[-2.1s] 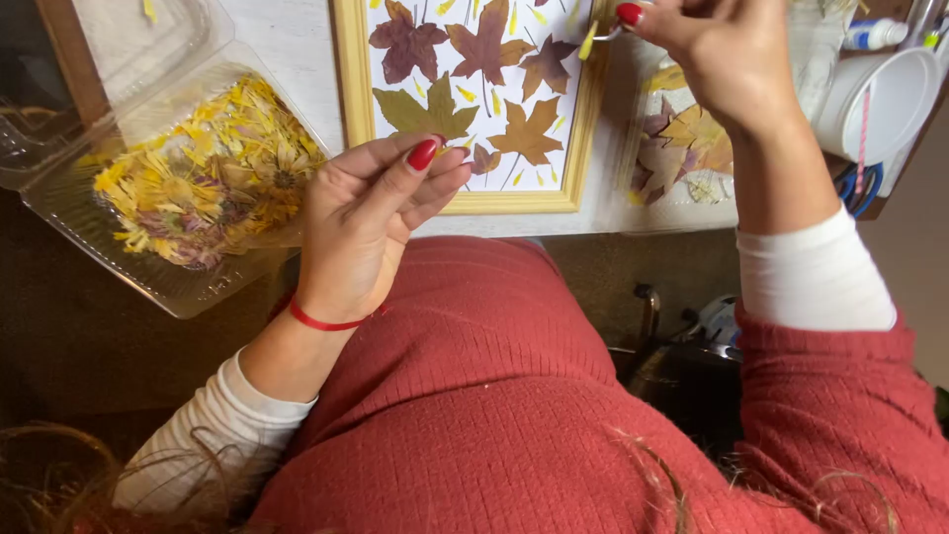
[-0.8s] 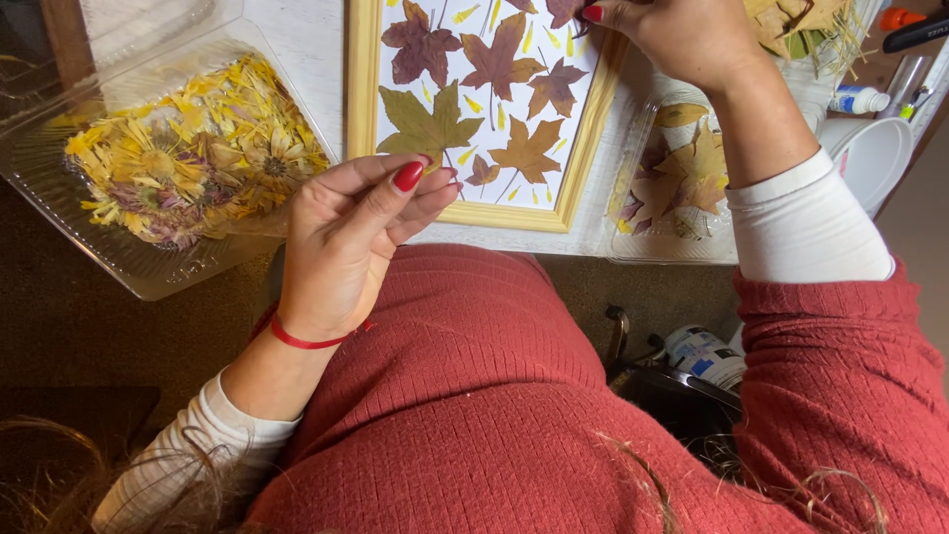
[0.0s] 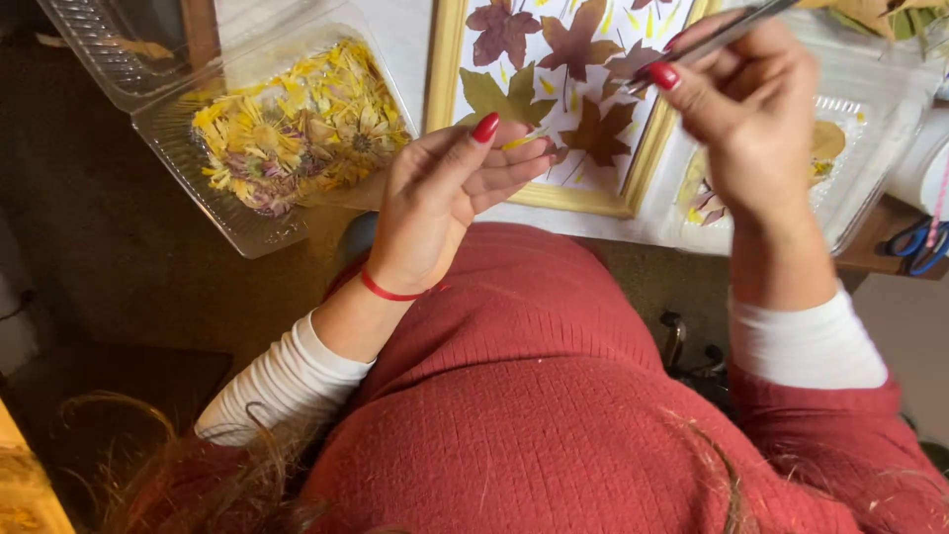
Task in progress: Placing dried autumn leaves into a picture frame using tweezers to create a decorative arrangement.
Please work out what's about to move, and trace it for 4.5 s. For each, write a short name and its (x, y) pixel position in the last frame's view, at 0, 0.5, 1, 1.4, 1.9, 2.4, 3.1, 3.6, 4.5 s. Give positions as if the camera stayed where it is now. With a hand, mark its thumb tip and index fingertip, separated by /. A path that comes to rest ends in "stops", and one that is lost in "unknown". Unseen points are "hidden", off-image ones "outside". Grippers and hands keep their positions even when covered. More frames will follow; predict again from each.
metal tweezers: (712, 40) (673, 204) (736, 224) (696, 207) (645, 189) (643, 187) (643, 48) (638, 48) (633, 47)
small yellow petal: (515, 144) hidden hidden hidden hidden (544, 183) (584, 89) stops
left hand: (477, 133)/(516, 134) (494, 158)/(511, 144) (491, 154)/(506, 139) (504, 161)/(521, 148) (511, 176)/(533, 164) (516, 180)/(545, 168) (432, 148)/(474, 143) (430, 146)/(473, 140) (426, 143)/(469, 139)
right hand: (661, 70)/(683, 47) (620, 215)/(636, 201) (709, 215)/(714, 213) (658, 200)/(674, 196) (592, 190)/(619, 175) (594, 190)/(614, 180) (629, 67)/(634, 61) (619, 68)/(627, 60) (619, 74)/(639, 70)

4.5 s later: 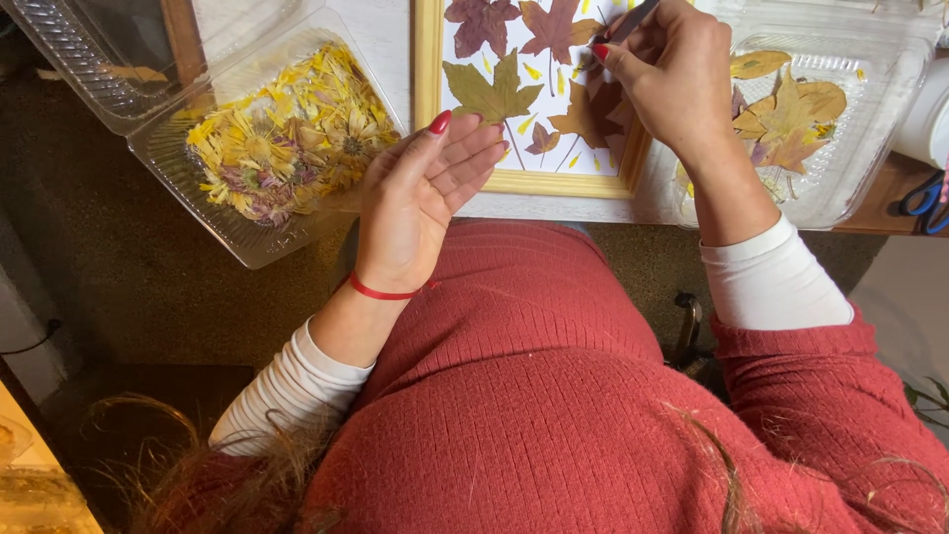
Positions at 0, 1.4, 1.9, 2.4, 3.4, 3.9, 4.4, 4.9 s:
metal tweezers: (626, 25) (839, 46) (858, 136) (788, 196) (834, 213) (748, 264) (714, 233) (712, 223)
left hand: (428, 128)/(470, 123) (248, 88)/(285, 83) (150, 117)/(175, 106) (186, 126)/(208, 117) (56, 130)/(48, 114) (185, 169)/(179, 163) (174, 193)/(189, 172) (205, 195)/(180, 174)
right hand: (614, 54)/(633, 47) (776, 51)/(801, 43) (811, 129)/(828, 123) (742, 186)/(759, 184) (817, 198)/(813, 199) (716, 242)/(728, 240) (686, 217)/(699, 216) (682, 205)/(695, 206)

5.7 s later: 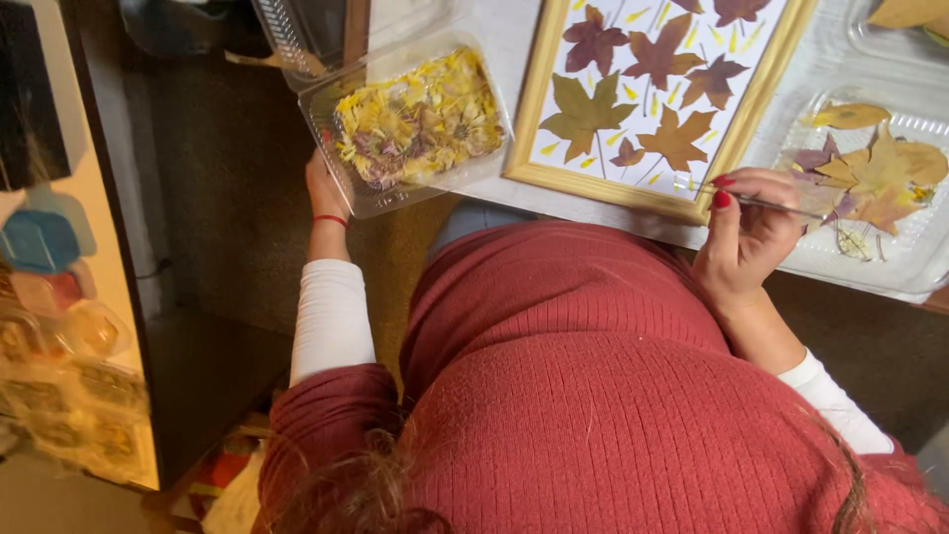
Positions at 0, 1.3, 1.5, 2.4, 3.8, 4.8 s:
metal tweezers: (753, 200) (489, 63) (473, 66) hidden hidden (422, 213)
left hand: (326, 142)/(341, 150) (364, 178)/(355, 169) (367, 177)/(360, 170) (392, 145)/(366, 128) (364, 169)/(329, 134) (267, 133)/(360, 74)
right hand: (725, 188)/(732, 192) (468, 97)/(481, 83) (457, 100)/(465, 81) (414, 118)/(408, 109) (398, 133)/(379, 133) (415, 194)/(404, 194)

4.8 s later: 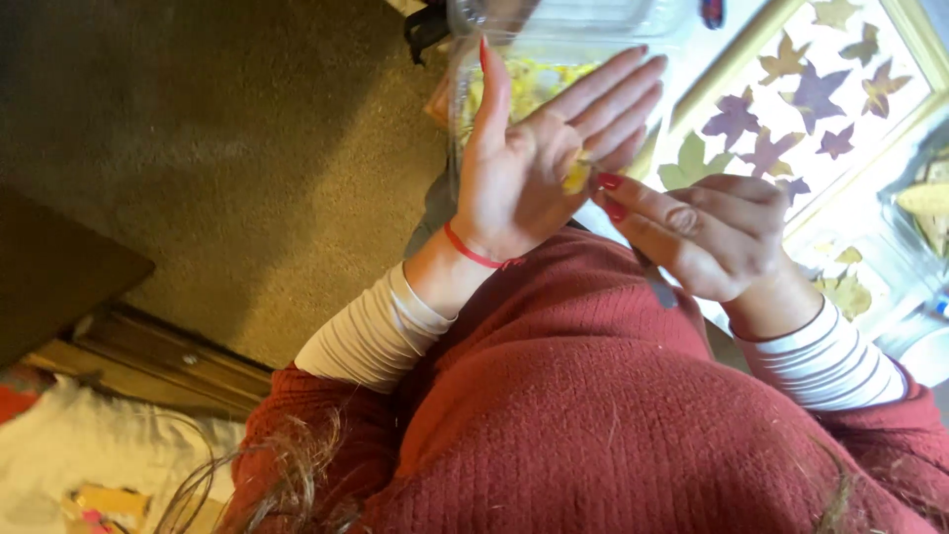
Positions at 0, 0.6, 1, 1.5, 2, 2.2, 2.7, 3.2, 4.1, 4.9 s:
metal tweezers: (635, 237) (735, 233) (756, 297) (781, 284) (786, 283) (819, 295) (817, 277) (791, 222) (716, 110) hidden
small yellow petal: hidden (640, 193) (649, 246) (684, 278) (674, 268) (722, 272) (728, 255) (723, 196) (660, 108) (692, 80)
small yellow petal: hidden hidden (660, 246) (670, 247) (680, 248) (685, 248) (667, 227) (638, 226) (606, 222) (604, 219)
small yellow petal: (575, 177) (650, 217) (655, 270) (684, 302) (665, 290) (676, 269) (662, 248) (637, 244) (606, 238) (605, 237)
left hand: (482, 46)/(638, 52) (611, 51)/(755, 147) (667, 123)/(749, 229) (715, 137)/(784, 269) (680, 130)/(750, 259) (738, 182)/(753, 239) (714, 199)/(734, 227) (665, 193)/(696, 223) (625, 184)/(663, 211) (625, 183)/(661, 211)
right hand: (621, 209)/(634, 211) (731, 241)/(754, 252) (721, 291)/(738, 292) (740, 280)/(799, 262) (749, 281)/(794, 272) (774, 284)/(827, 290) (783, 267)/(815, 270) (765, 215)/(797, 214) (690, 110)/(727, 106) (728, 83)/(735, 93)

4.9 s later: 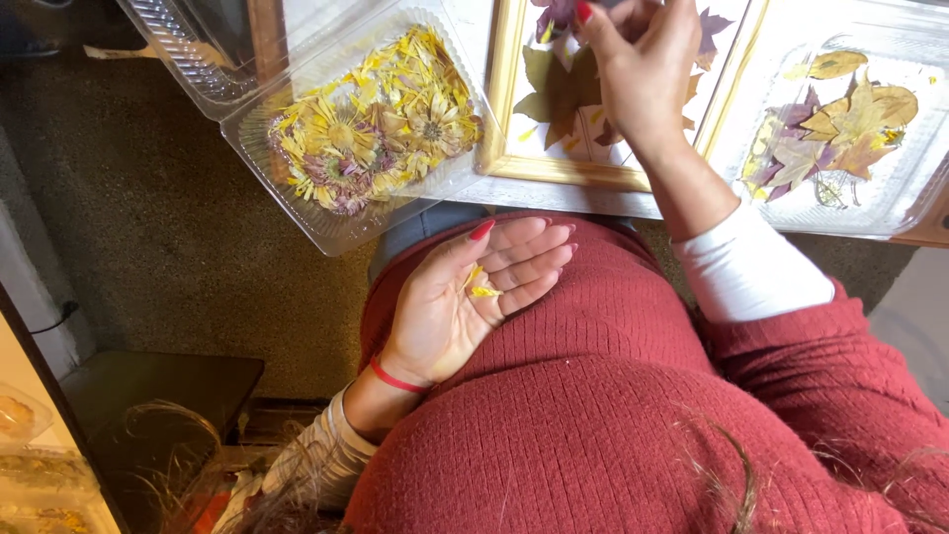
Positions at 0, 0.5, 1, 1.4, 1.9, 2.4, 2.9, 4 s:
metal tweezers: hidden hidden hidden hidden hidden (926, 93) (753, 277) (832, 311)
small yellow petal: (473, 276) (472, 275) (470, 276) (472, 276) (473, 277) (496, 273) hidden hidden
small yellow petal: (483, 292) (482, 291) (482, 292) (483, 294) (483, 294) (504, 290) (514, 312) (532, 313)
left hand: (476, 231)/(540, 227) (474, 231)/(538, 227) (474, 231)/(538, 227) (475, 233)/(539, 229) (476, 231)/(541, 228) (507, 225)/(564, 224) (541, 250)/(600, 269) (494, 229)/(609, 229)
right hand: (589, 6)/(602, 12) outside outside outside outside (876, 91)/(905, 92) (724, 261)/(743, 265) (792, 309)/(799, 299)

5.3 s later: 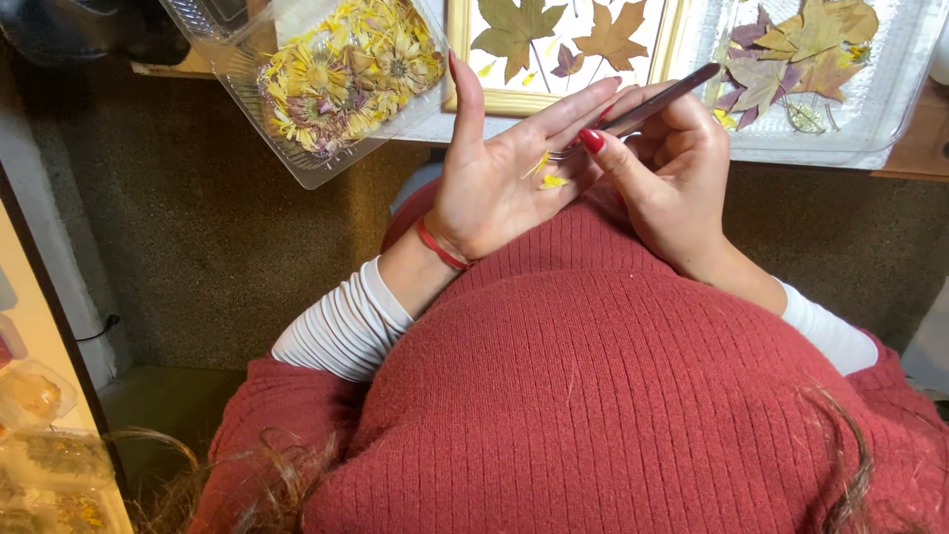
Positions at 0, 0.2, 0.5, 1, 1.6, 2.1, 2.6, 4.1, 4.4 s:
metal tweezers: (647, 108) (637, 107) (651, 95) (711, 58) outside outside outside stops
small yellow petal: (541, 162) (545, 163) (552, 150) (612, 101) (724, 18) (653, 21) (629, 0) hidden hidden
small yellow petal: (553, 181) (555, 177) (552, 173) (552, 174) (536, 170) (540, 171) (536, 164) stops
left hand: (450, 62)/(620, 93) (449, 58)/(620, 89) (448, 53)/(616, 84) (478, 59)/(619, 90) (495, 79)/(593, 84) (503, 96)/(576, 87) (498, 89)/(574, 84) stops
right hand: (595, 139)/(616, 115) (591, 137)/(608, 115) (598, 128)/(620, 102) (656, 79)/(681, 71) outside outside outside stops

